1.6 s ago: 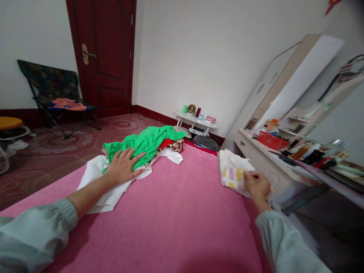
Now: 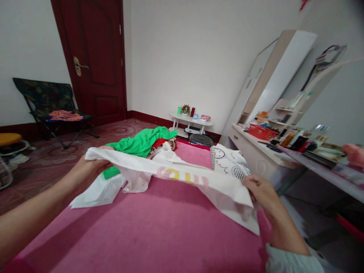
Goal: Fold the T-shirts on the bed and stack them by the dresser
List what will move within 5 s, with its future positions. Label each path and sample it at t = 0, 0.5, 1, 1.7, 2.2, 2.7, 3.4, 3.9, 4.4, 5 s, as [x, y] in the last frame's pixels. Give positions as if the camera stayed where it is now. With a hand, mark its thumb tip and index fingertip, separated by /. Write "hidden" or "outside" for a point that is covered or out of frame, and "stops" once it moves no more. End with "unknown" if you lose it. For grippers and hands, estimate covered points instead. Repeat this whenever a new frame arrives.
white T-shirt with pastel lettering: [176, 176] [178, 205] [184, 207] [178, 212] [175, 208] [134, 120] [136, 146] stops
white T-shirt with black dotted print: [229, 163] [229, 163] [229, 163] [229, 163] [229, 163] [229, 163] [231, 166] [222, 154] [180, 189] [182, 193]
left hand: [117, 156]/[117, 155] [138, 181]/[144, 187] [153, 197]/[158, 198] [143, 223]/[158, 195] [134, 234]/[146, 208] [95, 122]/[96, 112] [129, 166]/[142, 156] [129, 167]/[141, 156] [145, 168]/[151, 161] [155, 227]/[164, 223]

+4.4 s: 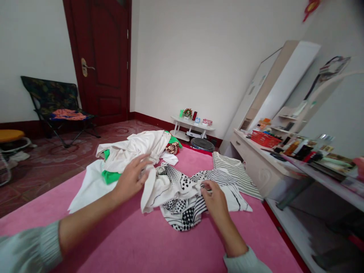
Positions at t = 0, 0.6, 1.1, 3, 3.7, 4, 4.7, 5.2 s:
white T-shirt with black dotted print: [182, 196] [186, 202] [179, 227] [164, 218] [129, 146] [130, 150] stops
green-striped T-shirt: [234, 173] [234, 173] [234, 173] [234, 173] [234, 173] [223, 169] [193, 194] [199, 207]
left hand: [147, 173]/[154, 166] [157, 239]/[166, 235] [131, 241]/[134, 238] [119, 249]/[142, 228] [130, 169]/[131, 154] [132, 170]/[132, 154] [131, 170]/[131, 155] [179, 212]/[187, 192]
right hand: [202, 190]/[201, 185] [211, 190]/[210, 176] [224, 204]/[225, 201] [215, 210]/[207, 202] [206, 158]/[209, 151] [232, 177]/[234, 179] [183, 236]/[180, 231] [215, 195]/[215, 189]

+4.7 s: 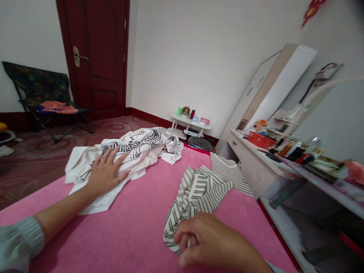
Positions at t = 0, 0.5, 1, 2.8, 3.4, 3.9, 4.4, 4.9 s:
green-striped T-shirt: [196, 197] [196, 208] [194, 206] [186, 209] [179, 218] [130, 144] [137, 146] [141, 150]
brown-striped T-shirt: [232, 171] [232, 171] [232, 171] [232, 171] [232, 171] [232, 171] [232, 171] [221, 166]
left hand: [128, 170]/[129, 154] [179, 215]/[188, 194] [170, 191]/[171, 191] [124, 239]/[133, 242] [135, 269]/[154, 226] [97, 127]/[102, 125] [129, 156]/[132, 145] [130, 155]/[132, 144]
right hand: [185, 240]/[182, 235] [214, 196]/[214, 190] [220, 192]/[224, 194] [246, 183]/[247, 180] [215, 219]/[209, 201] [193, 133]/[196, 131] unknown

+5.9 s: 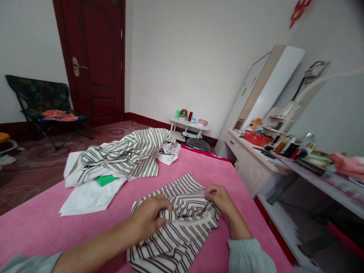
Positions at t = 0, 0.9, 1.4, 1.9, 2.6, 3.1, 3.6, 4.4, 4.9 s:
brown-striped T-shirt: [177, 220] [166, 202] [188, 196] [194, 173] [177, 227] [182, 226] [202, 189] [195, 225] [184, 228]
left hand: [165, 216]/[169, 210] [118, 189]/[124, 184] [154, 224]/[178, 198] [154, 147]/[156, 145] [131, 225]/[143, 203] [135, 214]/[138, 202] [153, 221]/[161, 187] [145, 250]/[150, 248] [112, 221]/[118, 224]
right hand: [207, 191]/[209, 193] [191, 199]/[188, 198] [253, 171]/[256, 174] [259, 154]/[262, 158] [221, 253]/[218, 251] [172, 257]/[171, 255] [217, 218]/[224, 202] [212, 256]/[216, 257] [219, 247]/[219, 238]

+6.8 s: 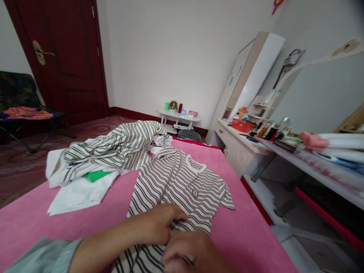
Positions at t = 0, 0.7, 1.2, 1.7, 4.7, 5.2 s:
brown-striped T-shirt: [176, 193] [177, 184] [151, 193] [153, 191] [183, 197] [181, 190]
left hand: [188, 243]/[193, 223] [183, 212]/[190, 206] [121, 188]/[130, 164] [131, 190]/[136, 170] [167, 182]/[171, 173] [164, 171]/[160, 159]

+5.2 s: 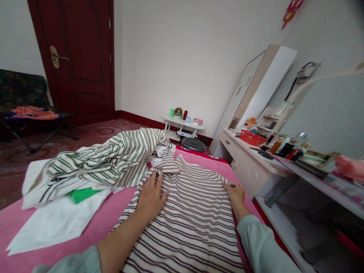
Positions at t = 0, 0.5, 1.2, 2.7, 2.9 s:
left hand: [165, 190]/[162, 174] [164, 190]/[163, 178] [174, 192]/[174, 178] [157, 184]/[160, 175] [157, 184]/[160, 175]
right hand: [226, 182]/[229, 184] [216, 197]/[211, 198] [205, 195]/[206, 188] unknown

